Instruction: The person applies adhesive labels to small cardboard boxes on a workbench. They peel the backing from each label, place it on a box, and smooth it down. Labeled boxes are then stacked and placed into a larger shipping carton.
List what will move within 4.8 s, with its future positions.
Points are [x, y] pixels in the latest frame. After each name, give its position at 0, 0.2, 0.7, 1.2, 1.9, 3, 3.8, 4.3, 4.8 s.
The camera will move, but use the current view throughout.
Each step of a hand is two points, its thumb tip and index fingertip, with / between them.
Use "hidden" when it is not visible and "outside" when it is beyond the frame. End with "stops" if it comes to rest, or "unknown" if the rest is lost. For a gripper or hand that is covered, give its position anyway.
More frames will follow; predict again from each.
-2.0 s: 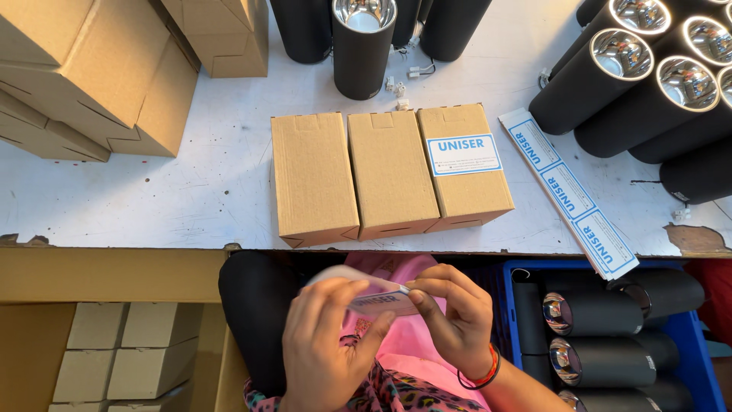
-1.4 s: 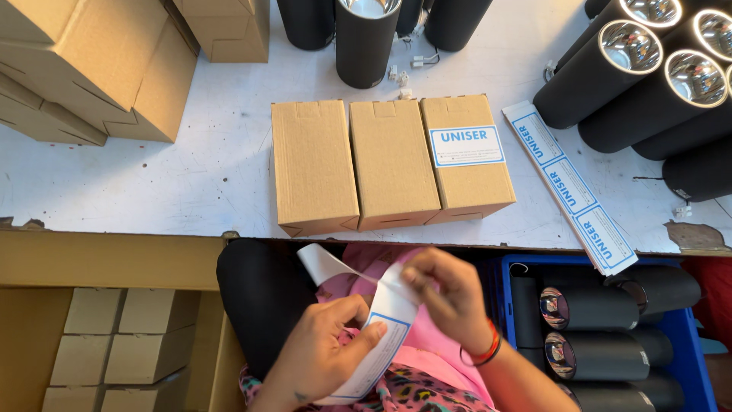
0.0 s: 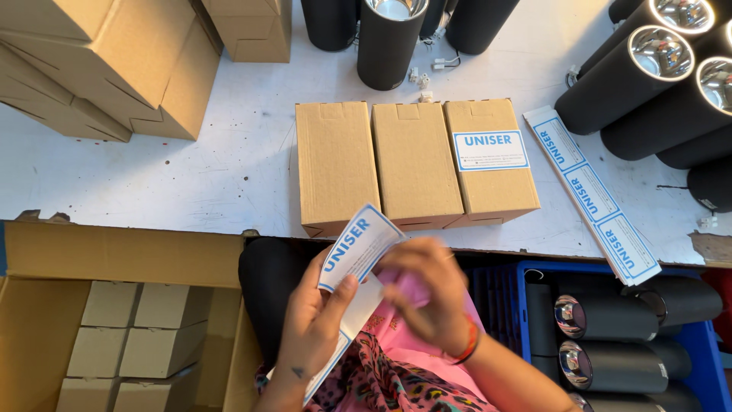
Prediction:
white and blue UNISER label: [360, 247] [370, 241] [331, 142] [331, 150] [331, 151] [336, 137] stops
left hand: [352, 277]/[353, 246] [355, 257]/[355, 238] [294, 139]/[293, 135] [296, 146]/[277, 133] [296, 148]/[274, 137] [299, 239]/[279, 213] [252, 288]/[250, 280] [229, 328]/[236, 322] [211, 345]/[219, 330]
right hand: [377, 288]/[387, 255] [408, 225]/[410, 214] [373, 131]/[372, 132] [366, 138]/[374, 136] [365, 144]/[374, 140] [341, 303]/[363, 245] [342, 283]/[347, 272] [340, 291]/[339, 285] [341, 303]/[329, 298]

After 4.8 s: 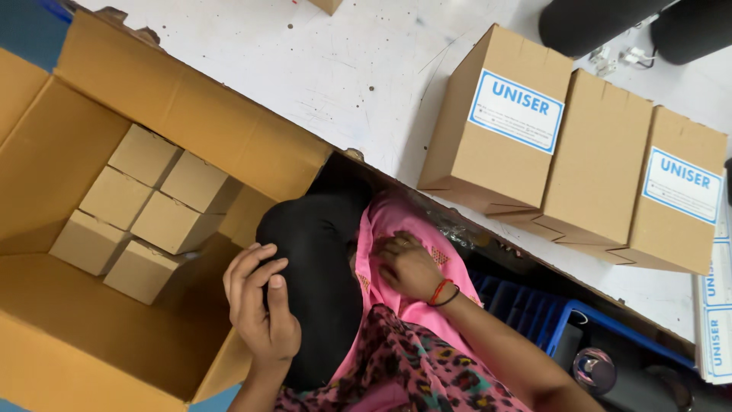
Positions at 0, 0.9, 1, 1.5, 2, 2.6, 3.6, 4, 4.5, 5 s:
long strip of UNISER labels: [718, 280] [718, 280] [718, 280] [698, 275] [706, 289] [583, 292] [523, 296] [651, 310] [548, 264] [537, 334]
left hand: [277, 275]/[285, 260] [468, 309]/[464, 289] [481, 322]/[481, 299] [575, 386]/[573, 367] [546, 369]/[546, 351] [623, 272]/[627, 245] [574, 407]/[568, 327] [548, 391]/[543, 356] [601, 372]/[612, 357] [586, 354]/[585, 338]
right hand: [382, 272]/[373, 261] [566, 318]/[567, 313] [644, 351]/[644, 342] [684, 349]/outside [704, 360]/outside [661, 405]/outside outside [703, 338]/outside [589, 366]/[618, 346] [592, 352]/[649, 340]

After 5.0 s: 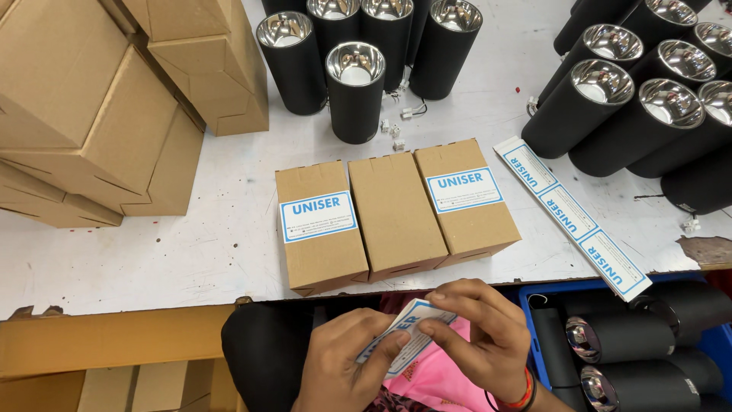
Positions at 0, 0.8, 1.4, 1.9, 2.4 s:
long strip of UNISER labels: [398, 340] [398, 339] [407, 343] [541, 247] [545, 185]
white and blue UNISER label: [409, 326] [408, 328] [412, 332] [645, 243] [591, 204]
left hand: [407, 336]/[400, 325] [407, 333]/[401, 321] [412, 337]/[411, 323] [419, 346]/[414, 325] [417, 346]/[412, 331]
right hand: [426, 329]/[437, 298] [418, 320]/[434, 301] [421, 325]/[444, 312] [675, 251]/[701, 247] [605, 232]/[611, 226]

